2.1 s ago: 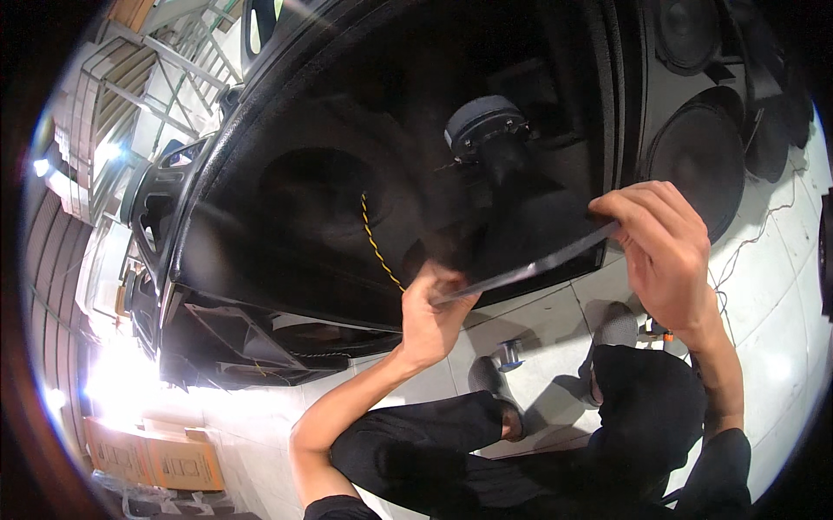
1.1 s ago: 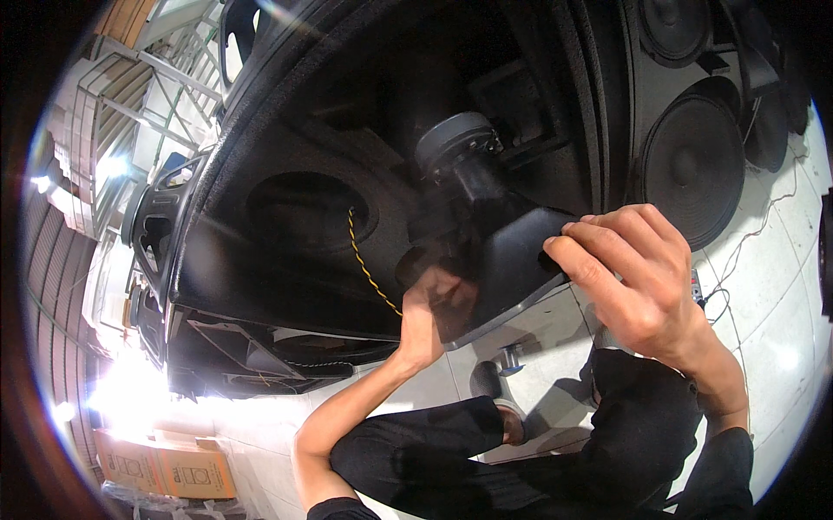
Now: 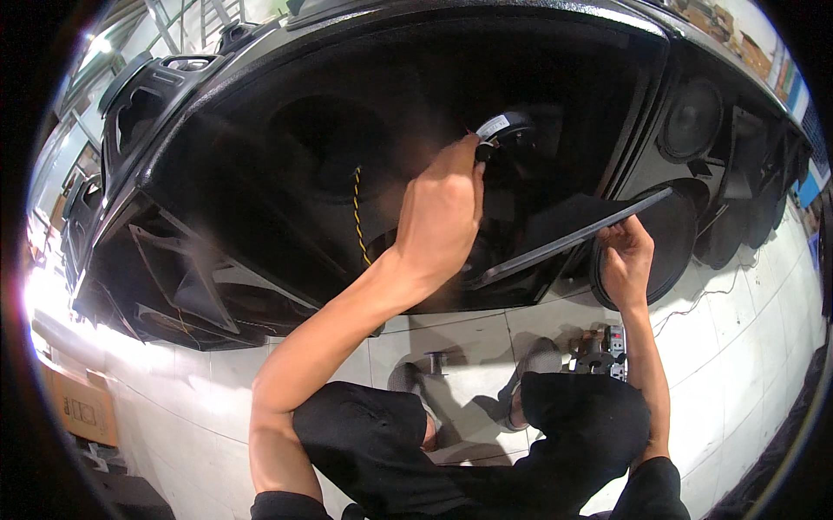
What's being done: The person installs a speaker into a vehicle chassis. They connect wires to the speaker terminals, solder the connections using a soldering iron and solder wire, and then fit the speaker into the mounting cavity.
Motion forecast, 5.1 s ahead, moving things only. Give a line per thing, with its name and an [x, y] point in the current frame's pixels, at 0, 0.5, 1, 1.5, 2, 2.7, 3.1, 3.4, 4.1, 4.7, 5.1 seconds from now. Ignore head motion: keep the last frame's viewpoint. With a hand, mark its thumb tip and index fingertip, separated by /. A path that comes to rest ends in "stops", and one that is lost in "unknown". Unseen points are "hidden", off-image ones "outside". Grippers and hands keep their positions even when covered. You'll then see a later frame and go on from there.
black horn tweeter with driver: [553, 208] [550, 211] [553, 207] [546, 208] [550, 206] [509, 174] stops
yellow and black twisted wire: [358, 221] [358, 221] [358, 221] [358, 221] [358, 221] [358, 221] [365, 249] [369, 254] [365, 251] [373, 255] [373, 242]
left hand: [479, 165]/[476, 141] [472, 169]/[474, 160] [473, 173]/[471, 154] [526, 297]/[522, 237] [490, 253]/[493, 225] [429, 209]/[416, 190] [349, 193]/[346, 183] [365, 203]/[362, 191] [362, 209]/[359, 199] [357, 188]/[357, 175] [344, 340]/[358, 330]
right hand: [604, 242]/[599, 221] [601, 235]/[599, 216] [599, 227]/[596, 217] [596, 245]/[596, 223] [596, 234]/[597, 222] [619, 243]/[625, 232] [593, 392]/[596, 376] [591, 389]/[594, 374] [550, 383]/[555, 363] [551, 350]/[544, 351] [537, 311]/[538, 325]

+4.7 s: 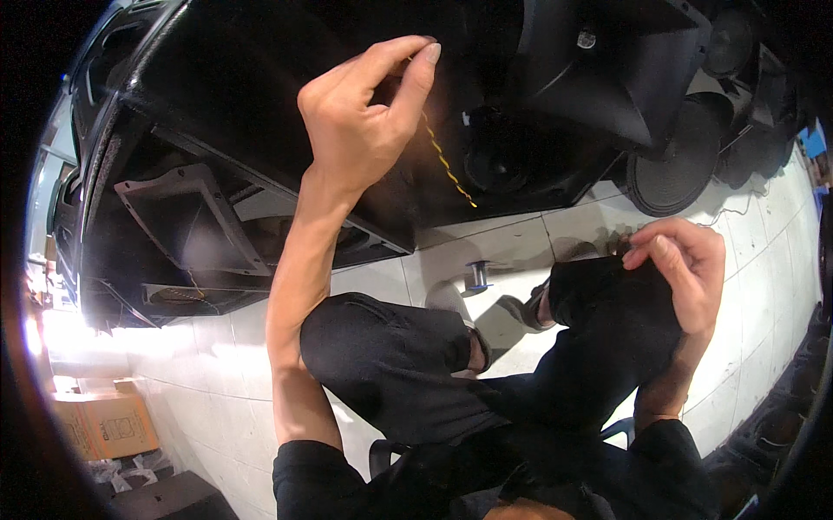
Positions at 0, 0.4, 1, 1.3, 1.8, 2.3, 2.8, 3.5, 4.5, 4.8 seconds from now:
round speaker with silver magnet: [497, 166] [497, 166] [497, 166] [492, 171] [473, 162] [445, 222] [164, 483] outside [362, 438] [362, 403]
yellow and black twisted wire: [436, 146] [427, 128] stops
left hand: [433, 58]/[432, 43] [427, 247]/[441, 232] [371, 281]/[403, 291] [383, 273]/[414, 283] [386, 261]/[418, 276] [333, 260]/[362, 273] [267, 405]/[294, 392] [515, 429]/[577, 321] [392, 347]/[447, 273] [392, 340]/[444, 274]
right hand: [653, 238]/[637, 242] [591, 210]/[590, 226] [530, 175]/[535, 180] [532, 171]/[533, 176] [510, 154]/[509, 151] [512, 190]/[530, 209] [607, 311]/[633, 336] [711, 270]/[681, 252] [563, 300]/[550, 285] [554, 282]/[549, 275]

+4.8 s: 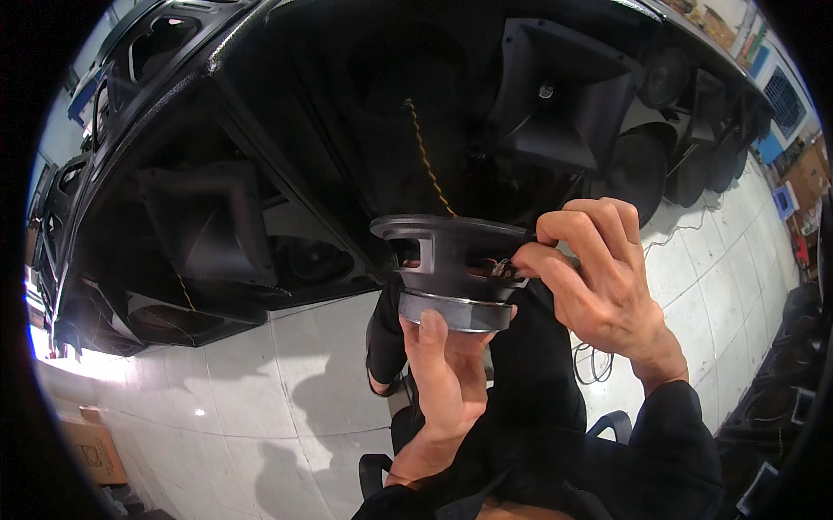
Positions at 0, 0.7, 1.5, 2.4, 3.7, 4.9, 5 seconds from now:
round speaker with silver magnet: [456, 270] [445, 268] [440, 277] [440, 275] [443, 279] [468, 236] [467, 233]
left hand: [413, 316]/[444, 271] [408, 309]/[438, 270] [433, 324]/[406, 286] [425, 320]/[415, 282] [425, 325]/[420, 284] [436, 280]/[460, 261] [441, 272]/[457, 260]
right hand: [532, 261]/[529, 251] [533, 251]/[519, 246] [513, 265]/[521, 254] [504, 271]/[509, 250] [507, 269]/[511, 253] [494, 323]/[524, 248] [485, 316]/[521, 235]

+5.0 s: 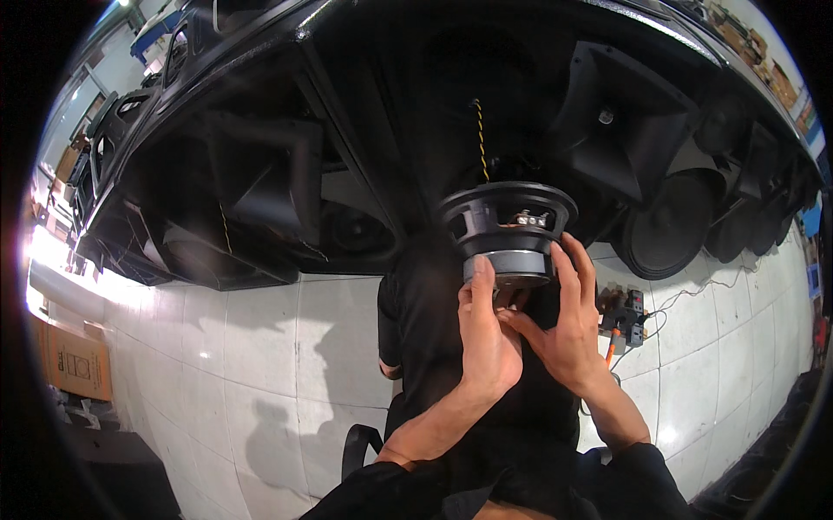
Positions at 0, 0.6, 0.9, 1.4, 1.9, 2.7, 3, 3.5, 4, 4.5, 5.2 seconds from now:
round speaker with silver magnet: [509, 234] [512, 248] [567, 303] [539, 320] [479, 317] stops
yellow and black twisted wire: [482, 142] [482, 142] [482, 142] [479, 158] [481, 151] [448, 124] [491, 141] [496, 148] stops
left hand: [477, 263]/[494, 258] [520, 291]/[487, 271] [435, 267]/[448, 270] [485, 173]/[488, 179] [483, 165]/[490, 171] [473, 165]/[477, 170] [501, 171]/[504, 183] [492, 180]/[502, 189] [497, 193]/[498, 199] [501, 185]/[499, 193] [487, 203]/[482, 200]
right hand: [508, 316]/[558, 245] [500, 284]/[565, 239] [525, 361]/[619, 299] [514, 380]/[586, 300] [472, 370]/[478, 301] [521, 274]/[513, 301] [584, 275]/[586, 274] [542, 217]/[530, 223] [499, 218]/[499, 223] [502, 229]/[507, 224] [530, 211]/[533, 212]

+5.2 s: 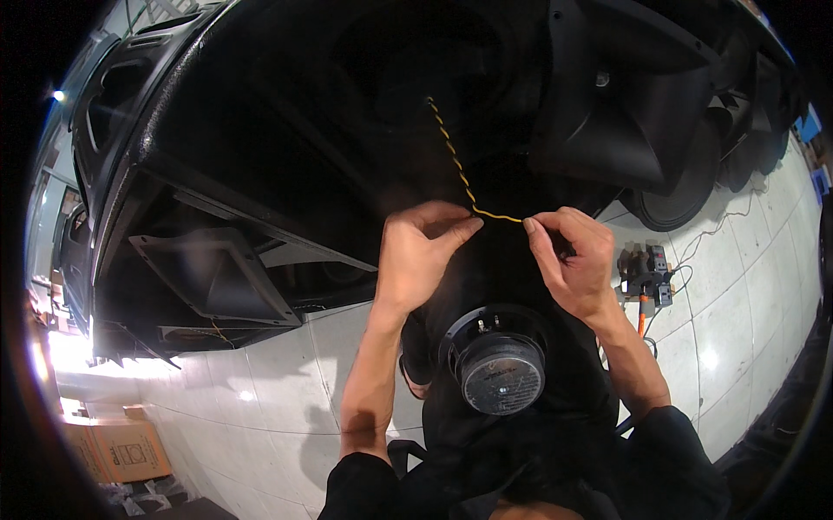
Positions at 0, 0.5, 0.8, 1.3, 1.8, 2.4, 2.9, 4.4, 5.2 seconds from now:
round speaker with silver magnet: [497, 360] [497, 360] [495, 359] [494, 295] [474, 204] [471, 186] [484, 183] [473, 198] [471, 195]
yellow and black twisted wire: [461, 173] [460, 177] [460, 177] [429, 141] [439, 103] [454, 113] [455, 134] [433, 189] [424, 159]
left hand: [474, 224]/[468, 218] [476, 222]/[473, 215] [482, 195]/[479, 211] [410, 124]/[433, 150] [441, 81]/[445, 113] [451, 93]/[450, 124] [447, 112]/[453, 137] [428, 200]/[454, 202] [458, 175]/[455, 168]
right hand: [530, 225]/[534, 225] [534, 263]/[546, 232] [514, 427]/[492, 355] [516, 361]/[490, 302] [485, 254]/[439, 222] [478, 234]/[434, 209] [487, 230]/[440, 202] [462, 271]/[466, 255] [486, 166]/[485, 150]

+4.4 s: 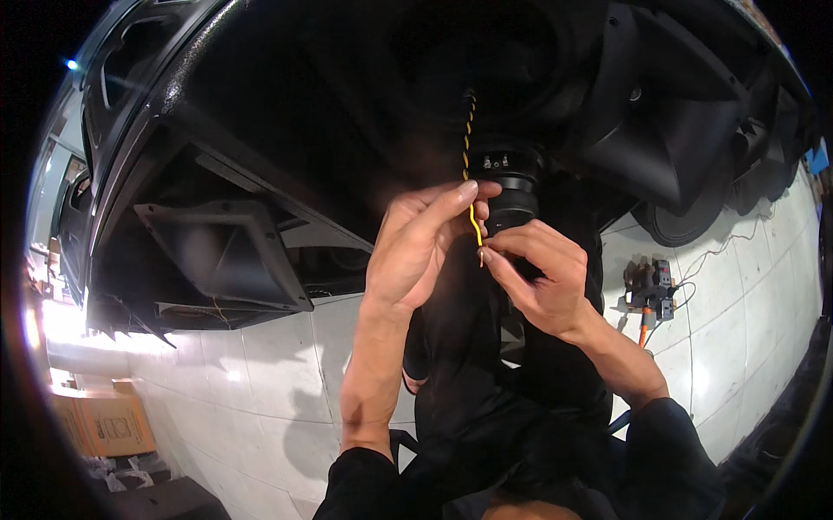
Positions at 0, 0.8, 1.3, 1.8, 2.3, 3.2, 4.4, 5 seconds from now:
yellow and black twisted wire: [467, 175] [455, 145] [459, 147] [448, 142] [449, 140] [455, 140] [458, 143] [469, 135]
left hand: [464, 185]/[487, 191] [489, 164]/[485, 158] [491, 165]/[487, 162] [486, 162]/[480, 160] [487, 164]/[481, 162] stops
right hand: [487, 261]/[494, 245] [517, 159]/[518, 144] [530, 159]/[535, 152] [650, 174]/[638, 208] [676, 168]/[670, 179] [527, 156]/[518, 133] [526, 163]/[522, 153] [527, 168]/[518, 153]

